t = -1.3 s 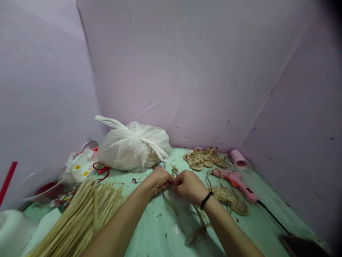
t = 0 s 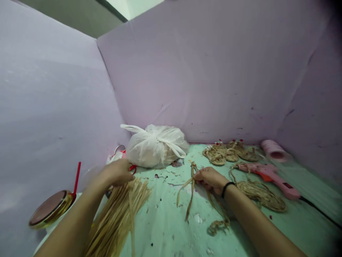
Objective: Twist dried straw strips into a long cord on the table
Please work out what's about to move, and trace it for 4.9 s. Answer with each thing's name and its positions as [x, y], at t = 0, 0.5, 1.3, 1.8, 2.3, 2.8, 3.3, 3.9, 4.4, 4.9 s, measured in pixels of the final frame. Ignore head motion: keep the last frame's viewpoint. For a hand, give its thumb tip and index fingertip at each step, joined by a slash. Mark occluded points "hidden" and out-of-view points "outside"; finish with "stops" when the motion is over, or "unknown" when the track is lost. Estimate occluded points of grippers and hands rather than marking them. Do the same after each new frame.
dried straw strip: [131, 218] [149, 211] [171, 202] [181, 210] [204, 210] [203, 204] [207, 212] stops
left hand: [134, 177]/[129, 176] [145, 178]/[143, 182] [192, 177]/[192, 178] [191, 178]/[189, 181] [199, 179]/[196, 180] unknown
right hand: [195, 180]/[198, 181] [195, 179]/[198, 181] [196, 178]/[196, 178] [196, 178]/[196, 179] [198, 179]/[198, 178] [198, 178]/[199, 178] [197, 180]/[198, 180] [201, 180]/[201, 182] [194, 183]/[191, 187] [197, 175]/[196, 172]

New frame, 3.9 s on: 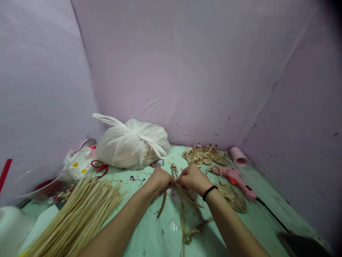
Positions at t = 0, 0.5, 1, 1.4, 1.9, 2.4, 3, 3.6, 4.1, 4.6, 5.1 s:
dried straw strip: [183, 220] [181, 217] [183, 218] [182, 204] [195, 234] [194, 229] [183, 204] [184, 204] [183, 203] [187, 209] [187, 224]
left hand: [175, 183]/[170, 181] [171, 181]/[166, 180] [172, 181]/[165, 180] [172, 183]/[169, 182] [171, 184]/[169, 183] [172, 183]/[170, 183] [171, 184]/[171, 183] [173, 185]/[172, 185] [174, 184]/[172, 184] [170, 183]/[168, 183] [168, 184]/[166, 184]
right hand: [180, 183]/[180, 186] [173, 187]/[170, 191] [177, 178]/[176, 176] [183, 200]/[189, 209] [223, 209]/[214, 207] [195, 179]/[194, 180] [188, 212]/[188, 216] [192, 216]/[188, 217] [192, 217]/[188, 220] [174, 181]/[172, 181] [172, 184]/[174, 186]

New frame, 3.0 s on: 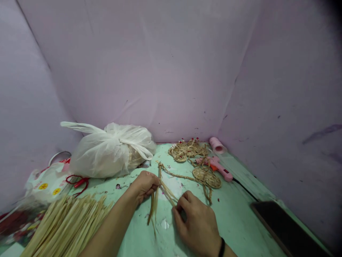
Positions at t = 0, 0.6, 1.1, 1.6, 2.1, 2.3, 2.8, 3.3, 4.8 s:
dried straw strip: [172, 201] [172, 201] [172, 200] [175, 205] [177, 220] [177, 220] hidden hidden hidden
left hand: [159, 184]/[158, 184] [160, 184]/[160, 185] [161, 183]/[159, 184] [158, 183]/[155, 184] [155, 185]/[153, 186] [153, 187]/[153, 189] [156, 176]/[158, 182] [159, 185]/[154, 184] [164, 193]/[164, 192]
right hand: [177, 208]/[177, 211] [181, 210]/[178, 212] [181, 212]/[178, 215] [161, 181]/[159, 181] [160, 184]/[162, 186] [159, 184]/[163, 187] [161, 182]/[163, 184] [165, 183]/[163, 187] [162, 188]/[165, 188]

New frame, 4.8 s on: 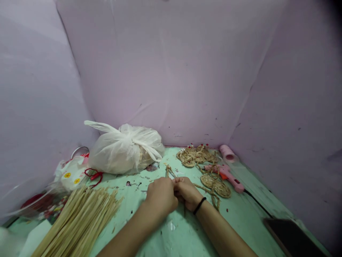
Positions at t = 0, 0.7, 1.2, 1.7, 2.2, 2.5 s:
dried straw strip: hidden [149, 223] [150, 227] [150, 229] [173, 227] [173, 234]
left hand: [173, 194]/[172, 194] [168, 189]/[166, 192] [168, 187]/[166, 190] [166, 191]/[165, 195] [168, 192]/[167, 194] [172, 196]/[171, 192]
right hand: [171, 190]/[173, 190] [173, 189]/[170, 192] [171, 182]/[172, 189] [171, 191]/[171, 194] stops

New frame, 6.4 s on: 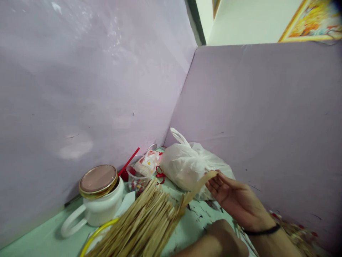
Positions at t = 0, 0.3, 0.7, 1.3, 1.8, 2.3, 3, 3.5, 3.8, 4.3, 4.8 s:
wide dried straw strip: [194, 191] [242, 208] outside outside outside outside outside outside outside outside outside
right hand: [216, 174]/[217, 170] [288, 204]/[279, 193] outside [255, 256]/outside [247, 252]/outside outside outside outside outside [252, 248]/[261, 256] [247, 255]/outside

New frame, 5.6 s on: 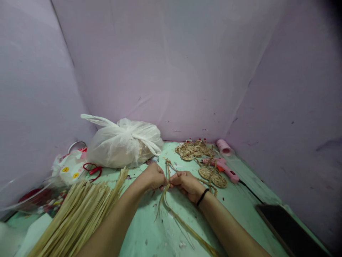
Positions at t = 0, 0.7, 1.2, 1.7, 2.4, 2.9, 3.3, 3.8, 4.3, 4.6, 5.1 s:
wide dried straw strip: [188, 228] [191, 230] [187, 227] [185, 229] [167, 228] [163, 228] [177, 227] [195, 225] [201, 234] [200, 232] [200, 229]
left hand: [166, 184]/[166, 186] [167, 177]/[170, 179] [171, 184]/[170, 187] [170, 185]/[168, 185] [171, 183]/[168, 183] [168, 188]/[168, 191] unknown
right hand: [172, 183]/[171, 184] [173, 182]/[173, 182] [173, 184]/[171, 183] [178, 188]/[175, 191] [172, 181]/[174, 184] [174, 186]/[174, 187] [175, 188]/[175, 186] [171, 187]/[172, 186] [174, 189]/[173, 194] [172, 183]/[173, 187] [172, 189]/[175, 190]

